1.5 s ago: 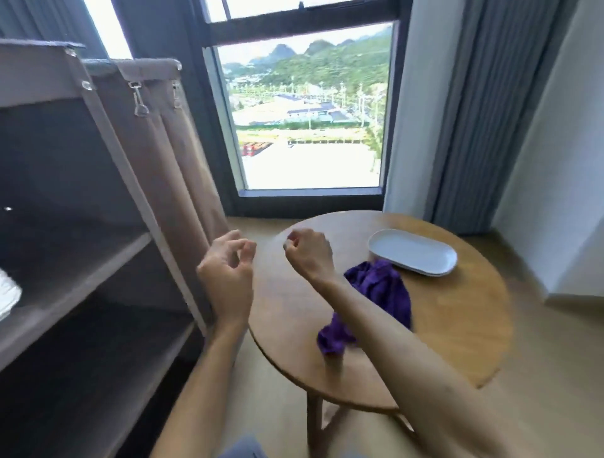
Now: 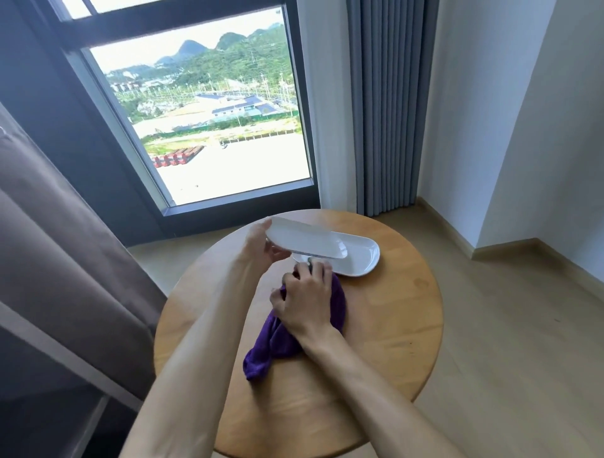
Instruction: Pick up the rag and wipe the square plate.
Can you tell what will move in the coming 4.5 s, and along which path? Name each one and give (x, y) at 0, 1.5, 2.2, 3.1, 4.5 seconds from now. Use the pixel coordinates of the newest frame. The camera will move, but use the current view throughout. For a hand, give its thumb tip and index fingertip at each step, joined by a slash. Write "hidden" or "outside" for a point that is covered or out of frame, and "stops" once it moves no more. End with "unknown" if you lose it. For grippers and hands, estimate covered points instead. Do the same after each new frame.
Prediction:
purple rag: (294, 326) (239, 294) (196, 312) (198, 371) (244, 315)
white oblong plate: (307, 239) (166, 282) (132, 280) hidden (206, 284)
left hand: (272, 221)/(277, 228) (160, 275)/(152, 257) (144, 267)/(180, 251) (147, 302)/(202, 292) (204, 308)/(188, 298)
right hand: (278, 293)/(290, 285) (238, 243)/(251, 253) (162, 256)/(181, 261) (164, 316)/(194, 314) (239, 292)/(236, 295)

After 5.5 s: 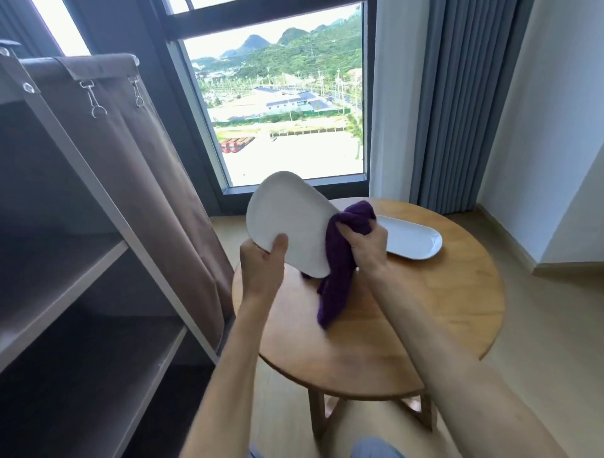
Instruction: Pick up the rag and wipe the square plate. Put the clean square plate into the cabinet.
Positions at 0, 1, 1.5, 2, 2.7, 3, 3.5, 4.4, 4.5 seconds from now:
purple rag: (340, 257) (307, 231) (332, 261) (342, 235) (346, 259) (321, 279) (334, 295) stops
white oblong plate: (293, 223) (309, 267) (306, 286) (324, 274) (301, 239) (287, 225) (301, 225) (81, 263) (20, 277)
left hand: (282, 236)/(280, 232) (258, 222)/(300, 218) (297, 253)/(298, 234) (324, 262)/(332, 262) (289, 231)/(292, 224) (288, 231)/(288, 231) (310, 241)/(311, 242) (102, 294)/outside (46, 307)/outside
right hand: (335, 227)/(342, 221) (287, 277)/(292, 223) (298, 219)/(306, 225) (342, 221)/(341, 244) (334, 200)/(328, 209) (314, 228)/(307, 224) (343, 197)/(331, 204) (140, 214)/(159, 212) (91, 219)/(108, 219)

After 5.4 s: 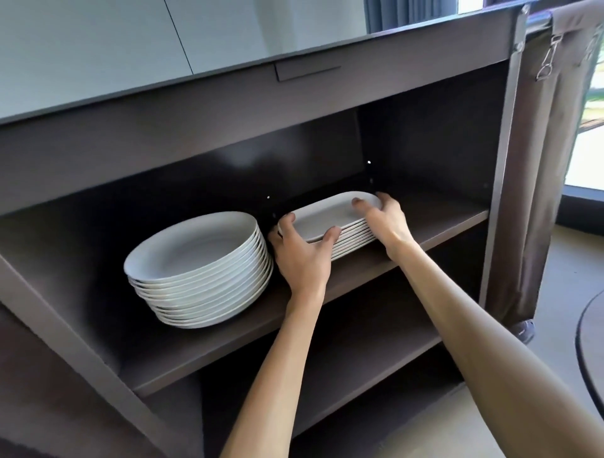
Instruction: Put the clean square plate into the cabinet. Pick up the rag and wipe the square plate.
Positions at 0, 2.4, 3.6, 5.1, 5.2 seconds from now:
left hand: (339, 226)/(295, 214) outside outside outside outside
right hand: (356, 197)/(376, 191) outside outside outside outside

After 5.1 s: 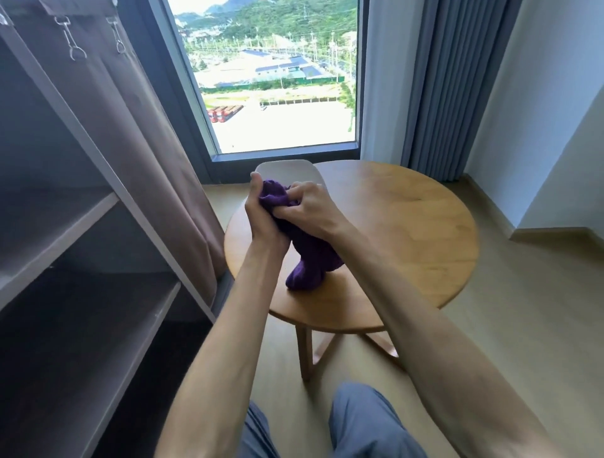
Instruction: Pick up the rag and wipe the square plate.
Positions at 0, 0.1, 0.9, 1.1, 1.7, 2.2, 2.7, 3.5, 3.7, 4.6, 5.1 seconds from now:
purple rag: (307, 241) (320, 257) (341, 226) (337, 238) (343, 233) (328, 217) (329, 223) (329, 225) (331, 228) (325, 233) (321, 226)
white oblong plate: (289, 178) (291, 185) (312, 204) (307, 159) (297, 199) (276, 197) (273, 176) (303, 185) (317, 189) (311, 188) (293, 185)
left hand: (263, 173)/(287, 193) (279, 185)/(285, 204) (318, 168)/(315, 159) (282, 158)/(310, 169) (272, 182)/(288, 180) (255, 180)/(271, 181) (263, 195)/(273, 185) (283, 200)/(269, 188) (331, 208)/(310, 179) (322, 173)/(319, 166) (292, 165)/(313, 165)
right hand: (274, 210)/(276, 213) (282, 222)/(286, 224) (312, 164)/(317, 179) (296, 196)/(294, 204) (324, 176)/(328, 180) (316, 182)/(315, 192) (304, 185)/(294, 183) (337, 168)/(340, 170) (336, 173)/(338, 167) (313, 141)/(293, 156) (306, 165)/(300, 170)

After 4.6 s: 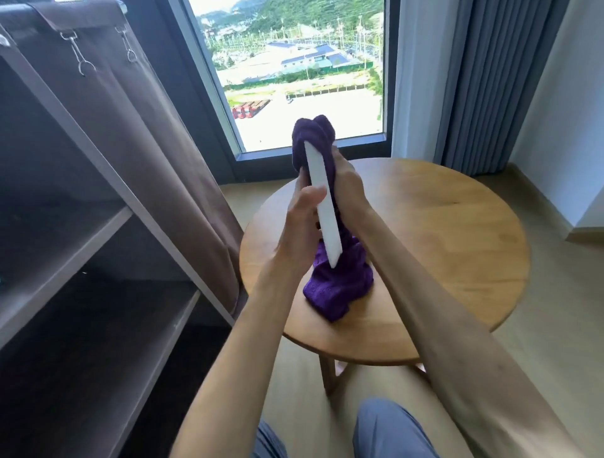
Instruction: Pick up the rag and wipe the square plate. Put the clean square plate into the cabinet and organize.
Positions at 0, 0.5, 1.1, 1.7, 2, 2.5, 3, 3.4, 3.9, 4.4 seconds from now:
purple rag: (342, 250) (337, 242) (340, 260) (351, 252) (331, 266) (333, 264) (333, 264) (333, 264) hidden hidden
white oblong plate: (323, 203) (305, 197) (327, 182) (316, 205) (283, 177) (322, 196) (206, 185) outside outside outside
left hand: (333, 189)/(334, 175) (302, 176)/(326, 174) (343, 182)/(338, 170) (313, 188)/(338, 175) (296, 169)/(312, 176) (340, 225)/(327, 190) (217, 210)/(151, 175) outside outside outside
right hand: (327, 146)/(304, 164) (319, 174)/(313, 180) (347, 158)/(343, 157) (312, 134)/(310, 140) (303, 187)/(299, 193) (354, 154)/(338, 161) (268, 163)/(257, 147) (35, 170)/(38, 176) outside outside

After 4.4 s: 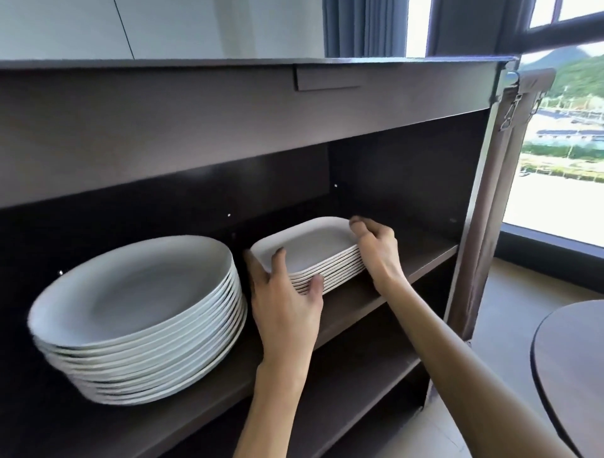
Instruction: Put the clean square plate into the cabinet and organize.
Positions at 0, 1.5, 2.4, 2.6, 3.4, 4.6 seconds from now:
white oblong plate: (307, 242) (309, 237) (283, 219) (271, 215) (251, 209) (242, 219)
stack of white oblong plates: (316, 263) (312, 256) (286, 234) (274, 229) (255, 221) (242, 232)
left hand: (320, 273)/(284, 246) (306, 280)/(261, 253) (280, 251)/(244, 232) (267, 247)/(231, 228) (239, 237)/(201, 220) (289, 218)/(271, 185)
right hand: (354, 221)/(349, 216) (333, 219)/(340, 212) (297, 224)/(304, 205) (286, 232)/(300, 203) (277, 233)/(280, 203) (292, 217)/(287, 210)

